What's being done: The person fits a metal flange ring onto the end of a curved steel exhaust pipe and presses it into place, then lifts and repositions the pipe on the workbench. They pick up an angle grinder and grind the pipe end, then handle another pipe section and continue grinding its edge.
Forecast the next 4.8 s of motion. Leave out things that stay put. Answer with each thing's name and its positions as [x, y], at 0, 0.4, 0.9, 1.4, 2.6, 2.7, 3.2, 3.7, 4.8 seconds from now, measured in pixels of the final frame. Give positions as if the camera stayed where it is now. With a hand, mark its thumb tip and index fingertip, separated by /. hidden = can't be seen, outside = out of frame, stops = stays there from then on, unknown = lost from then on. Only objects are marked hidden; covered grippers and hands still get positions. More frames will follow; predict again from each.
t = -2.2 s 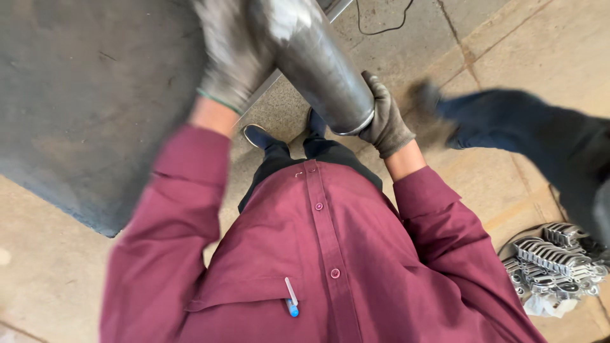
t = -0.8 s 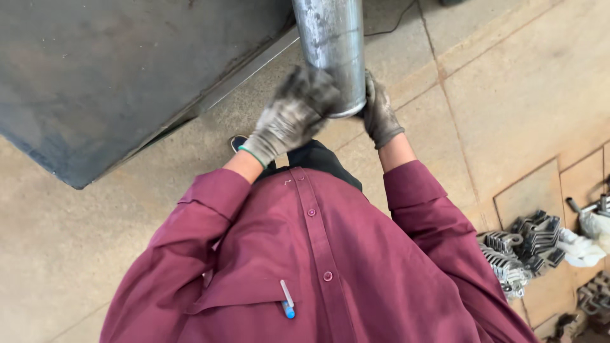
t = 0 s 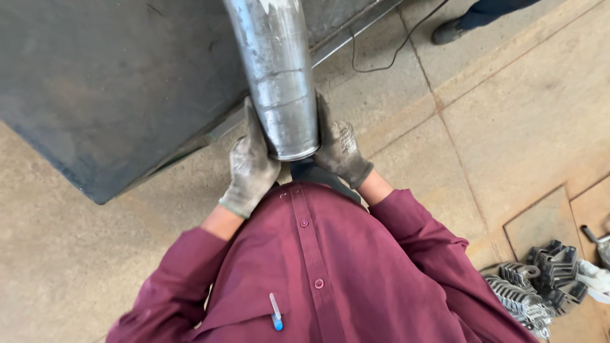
curved steel exhaust pipe: [272, 48] [314, 24] [323, 26] [287, 8] outside stops
metal flange ring: hidden hidden hidden outside outside outside [341, 144] [329, 70] [306, 56]
left hand: [273, 144]/[246, 100] [297, 134]/[315, 86] [300, 138]/[311, 93] [277, 148]/[292, 120] [268, 69]/[257, 46] [251, 109]/[251, 110] [303, 144]/[303, 113] [319, 51]/[335, 9] [294, 54]/outside
right hand: [307, 138]/[322, 89] [299, 126]/[304, 100] [327, 121]/[319, 92] [277, 10]/outside outside outside [361, 138]/[357, 129] [332, 58]/[326, 52] [317, 51]/[313, 42]

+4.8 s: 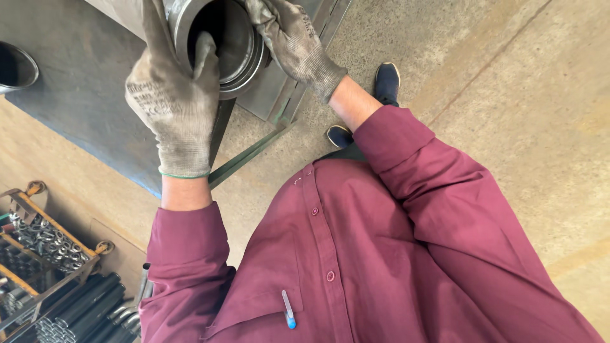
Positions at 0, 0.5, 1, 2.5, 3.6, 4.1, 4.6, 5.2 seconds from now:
metal flange ring: [217, 43] [214, 50] [271, 103] [222, 56] [221, 57] [315, 97] outside hidden
left hand: [198, 52]/[147, 1] [193, 51]/[155, 6] [229, 116]/[214, 57] [182, 55]/[156, 24] [184, 58]/[168, 27] [301, 114]/[269, 70] outside unknown
right hand: [261, 12]/[256, 3] [257, 24]/[256, 31] [304, 36]/[275, 74] [266, 54]/[270, 16] [268, 55]/[260, 22] [335, 66]/[336, 38] outside unknown

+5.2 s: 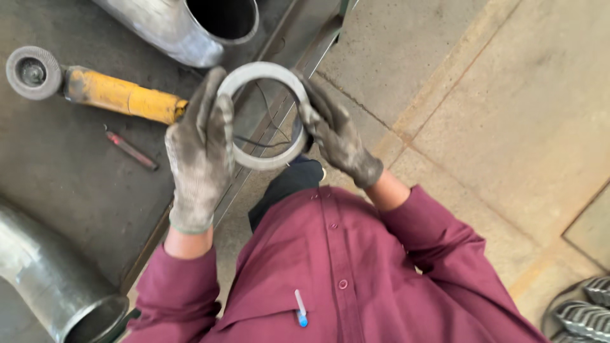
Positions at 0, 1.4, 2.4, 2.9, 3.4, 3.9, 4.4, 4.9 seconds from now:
metal flange ring: [261, 115] [224, 31] outside outside outside outside outside outside
left hand: [226, 100]/[216, 73] [180, 6]/[162, 1] outside outside outside outside outside outside
right hand: [308, 114]/[303, 77] [263, 24]/[246, 1] outside outside outside outside outside outside

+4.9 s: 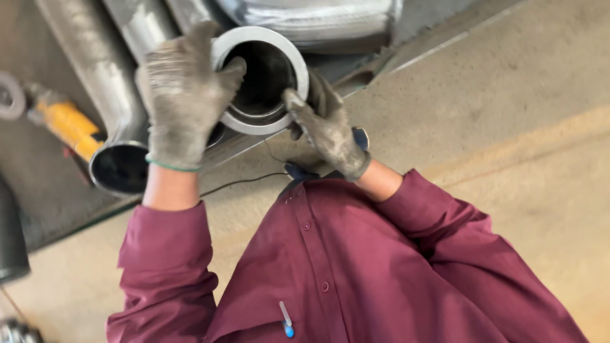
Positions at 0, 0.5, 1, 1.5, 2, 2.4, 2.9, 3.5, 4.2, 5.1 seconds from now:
metal flange ring: [255, 80] [226, 98] [236, 95] [235, 94] [224, 106] [224, 108] [229, 106] [326, 91] [302, 64] [355, 70]
left hand: [234, 62]/[214, 34] [200, 86]/[183, 60] [203, 85]/[186, 61] [209, 85]/[183, 63] [193, 100]/[170, 92] [196, 96]/[169, 97] [204, 95]/[183, 96] [308, 94]/[277, 14] [280, 20]/outside [380, 42]/[335, 9]
right hand: [288, 94]/[289, 69] [273, 102]/[268, 81] [278, 102]/[276, 85] [276, 99]/[274, 95] [268, 114]/[267, 98] [259, 109]/[258, 113] [255, 118]/[267, 94] [365, 99]/[361, 49] [333, 50]/[322, 19] [380, 75]/[365, 37]

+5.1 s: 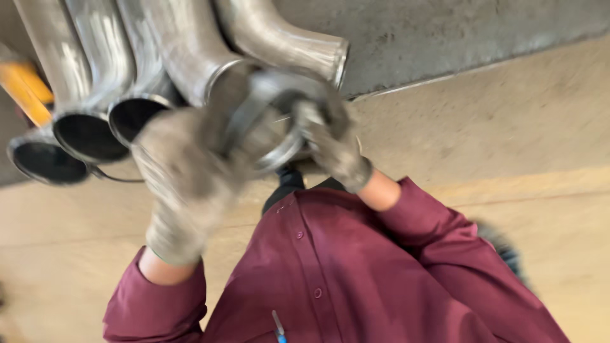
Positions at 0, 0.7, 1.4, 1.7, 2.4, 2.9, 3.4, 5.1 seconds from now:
metal flange ring: [276, 122] [176, 219] [44, 199] [11, 243] [14, 222] [203, 271] [194, 239] [343, 131]
left hand: [274, 120]/[241, 80] [159, 252]/[149, 239] [83, 250]/[84, 240] [44, 235]/[55, 229] outside outside outside unknown
right hand: [312, 123]/[311, 81] [178, 230]/[182, 210] [45, 200]/[40, 189] outside [12, 234]/[35, 223] [205, 257]/[211, 261] [192, 243]/[201, 245] [373, 138]/[377, 119]

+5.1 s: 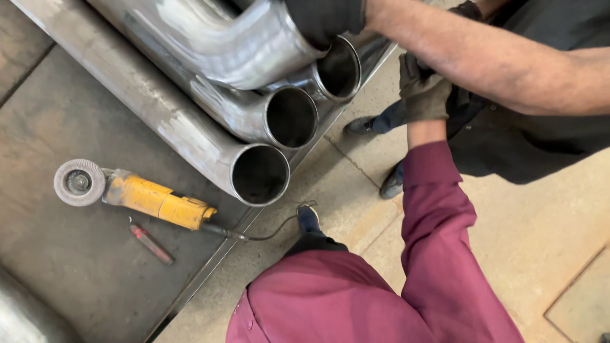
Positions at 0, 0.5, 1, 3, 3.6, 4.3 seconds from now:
metal flange ring: [410, 69] outside outside hidden hidden hidden
yellow angle grinder: [138, 195] [138, 195] [138, 195] hidden outside outside
right hand: [443, 47]/[433, 35] outside outside unknown

